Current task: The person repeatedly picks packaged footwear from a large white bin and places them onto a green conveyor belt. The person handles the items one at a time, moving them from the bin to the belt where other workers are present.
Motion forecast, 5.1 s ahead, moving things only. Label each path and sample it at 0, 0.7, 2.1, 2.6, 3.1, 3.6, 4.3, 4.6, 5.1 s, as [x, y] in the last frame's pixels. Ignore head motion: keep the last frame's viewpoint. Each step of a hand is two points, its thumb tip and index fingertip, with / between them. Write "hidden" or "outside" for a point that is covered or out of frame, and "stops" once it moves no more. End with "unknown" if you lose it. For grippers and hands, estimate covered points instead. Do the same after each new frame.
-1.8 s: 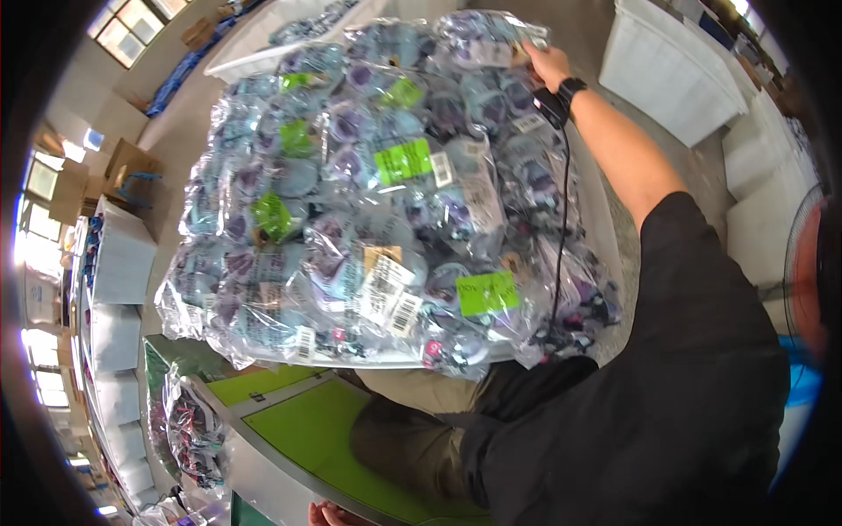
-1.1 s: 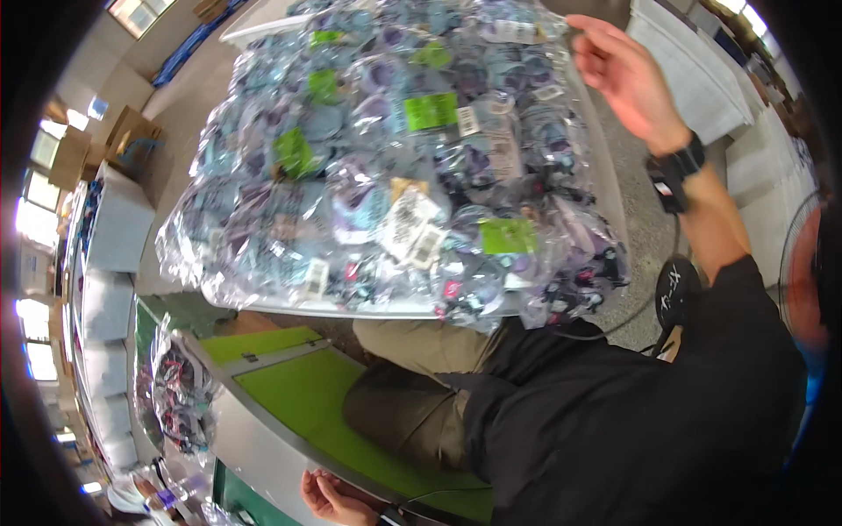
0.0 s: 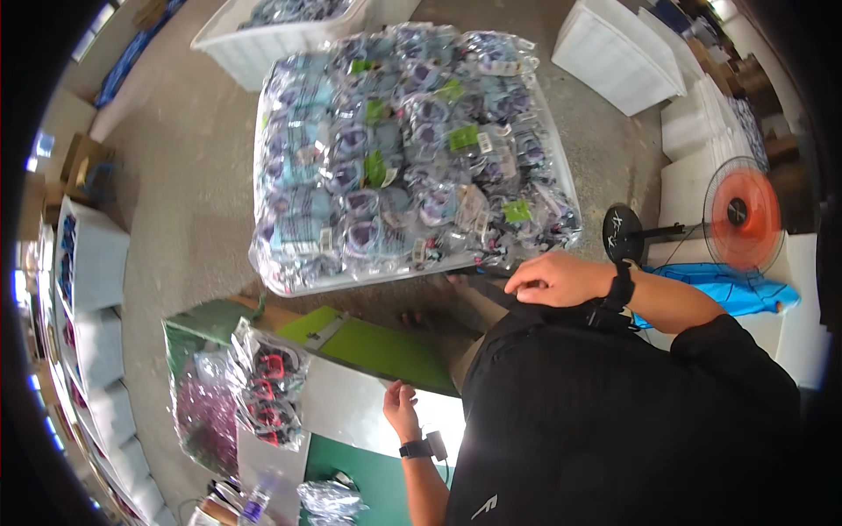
bagged pair of blue-purple shoes: [331, 500] [331, 500] [332, 473] [380, 448] [370, 438] [515, 327] [546, 161] [502, 89] [501, 88]
left hand: [405, 388]/[403, 383] [470, 392]/[463, 389] [342, 482]/[343, 490] [399, 460]/[380, 464] [382, 453]/[363, 459] [477, 353]/[445, 306] [474, 327]/[453, 316] [453, 380]/[437, 374] [433, 415]/[420, 413]
right hand: [525, 296]/[514, 290] [566, 296]/[554, 300] [520, 295]/[512, 286] [510, 307]/[500, 295] [507, 305]/[493, 297] [514, 259]/[495, 279] [562, 136]/[547, 141] [537, 113]/[535, 112] [528, 157]/[520, 147]

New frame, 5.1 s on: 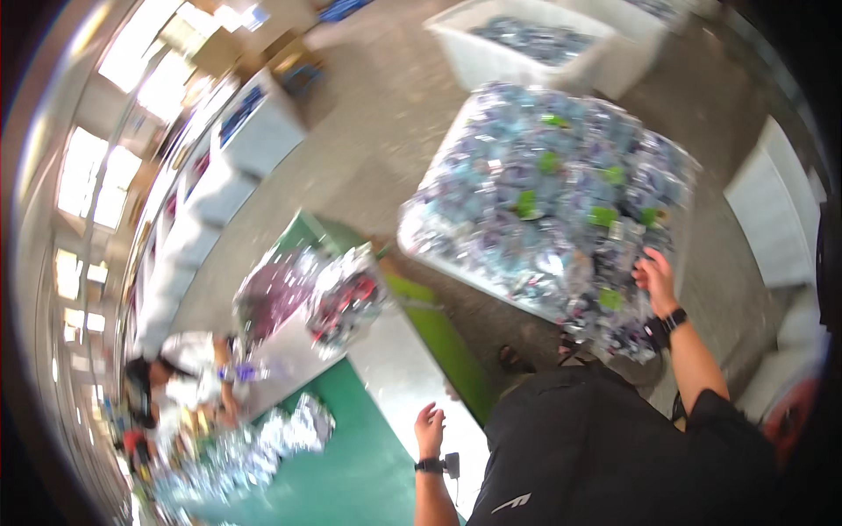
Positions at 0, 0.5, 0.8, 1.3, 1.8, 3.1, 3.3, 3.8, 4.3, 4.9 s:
bagged pair of blue-purple shoes: [308, 423] [308, 423] [317, 420] [353, 415] [398, 407] [588, 351] [629, 325] [653, 244] stops
left hand: [440, 410]/[433, 403] [352, 425]/[340, 426] [318, 427]/[305, 430] [361, 401]/[349, 405] [390, 421]/[375, 424] [551, 357]/[539, 327] [545, 347]/[535, 327] [490, 384]/[480, 372] [461, 405]/[452, 395] [438, 412]/[430, 403]
right hand: [644, 260]/[644, 249] [606, 291]/[607, 277] [584, 332]/[582, 312] [564, 348]/[565, 328] [557, 350]/[556, 333] [585, 331]/[577, 321] [629, 304]/[620, 299] [656, 260]/[653, 264] [660, 257]/[658, 256] [671, 264]/[673, 269]

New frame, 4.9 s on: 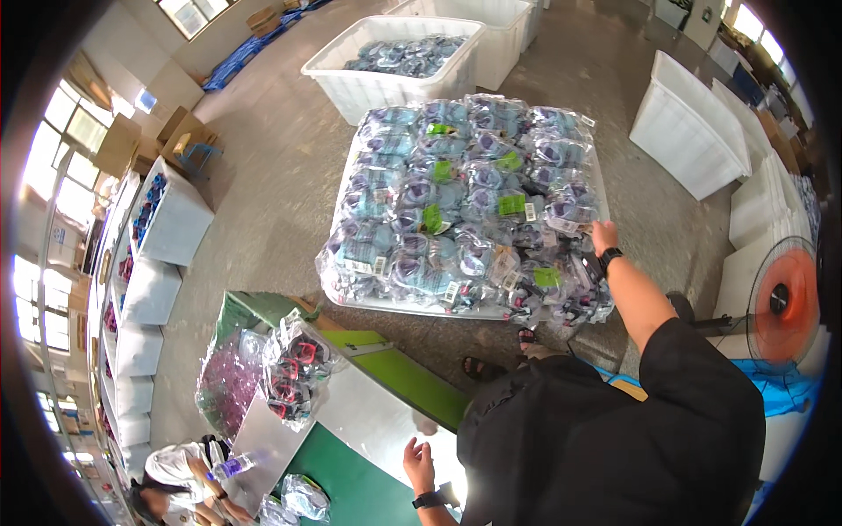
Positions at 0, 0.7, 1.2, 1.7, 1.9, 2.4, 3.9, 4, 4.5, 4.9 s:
bagged pair of blue-purple shoes: [305, 496] [305, 496] [320, 485] [358, 461] [357, 460] [376, 422] [566, 266] stops
left hand: [426, 444]/[415, 439] [339, 484]/[327, 491] [320, 495]/[327, 495] [368, 488]/[358, 489] [367, 475]/[358, 481] [375, 448]/[363, 432] [471, 411]/[459, 403] [467, 413]/[455, 405] [415, 439]/[405, 434] [342, 465]/[330, 467]
right hand: [596, 221]/[600, 225] [538, 256]/[531, 243] [518, 319]/[512, 305] [514, 342]/[507, 327] [511, 341]/[503, 328] [508, 336]/[499, 326] [589, 274]/[585, 282] [588, 276]/[583, 284] [575, 296]/[575, 304] [539, 308]/[538, 306]

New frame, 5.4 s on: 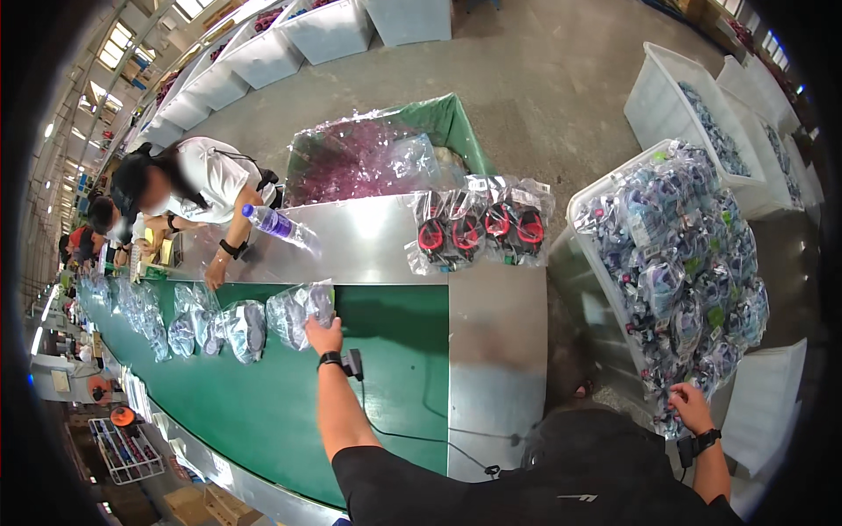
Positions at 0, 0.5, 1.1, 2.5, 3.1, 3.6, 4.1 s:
bagged pair of blue-purple shoes: [301, 313] [368, 333] [526, 349] [759, 305] stops
left hand: [337, 320]/[309, 315] [358, 345]/[369, 336] [472, 370]/[477, 359] [580, 395]/[570, 375] [556, 408]/[549, 388] [513, 417]/[505, 397] [515, 401]/[502, 385]
right hand: [674, 397]/[673, 393] [665, 395]/[664, 388] [671, 377]/[667, 363] [757, 315]/[747, 315] [755, 309]/[748, 307] [753, 317]/[743, 318] [741, 341]/[733, 344]

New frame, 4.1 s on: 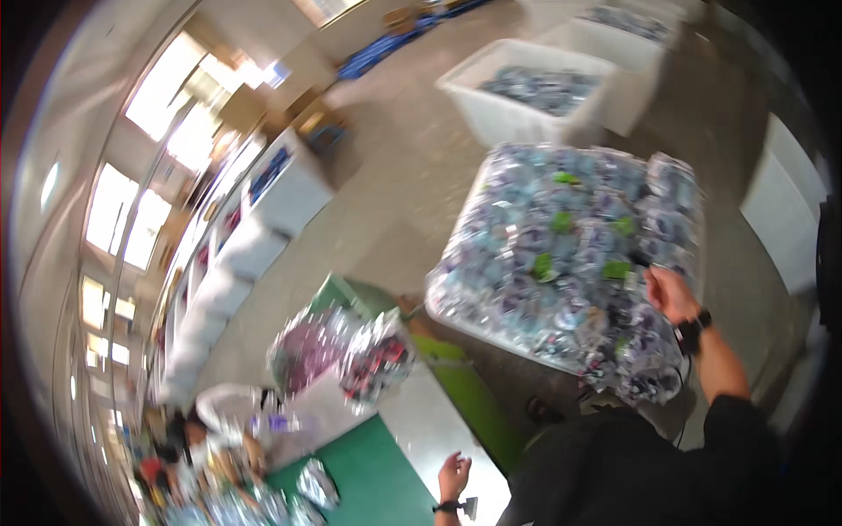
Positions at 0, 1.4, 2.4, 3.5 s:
bagged pair of blue-purple shoes: [317, 483] [346, 482] [411, 436] [576, 209]
left hand: [470, 459]/[458, 453] [368, 466]/[353, 475] [384, 460]/[395, 448] [422, 427]/[434, 421]
right hand: [656, 267]/[649, 278] [573, 379]/[578, 382] [530, 390]/[531, 388] [598, 211]/[601, 223]

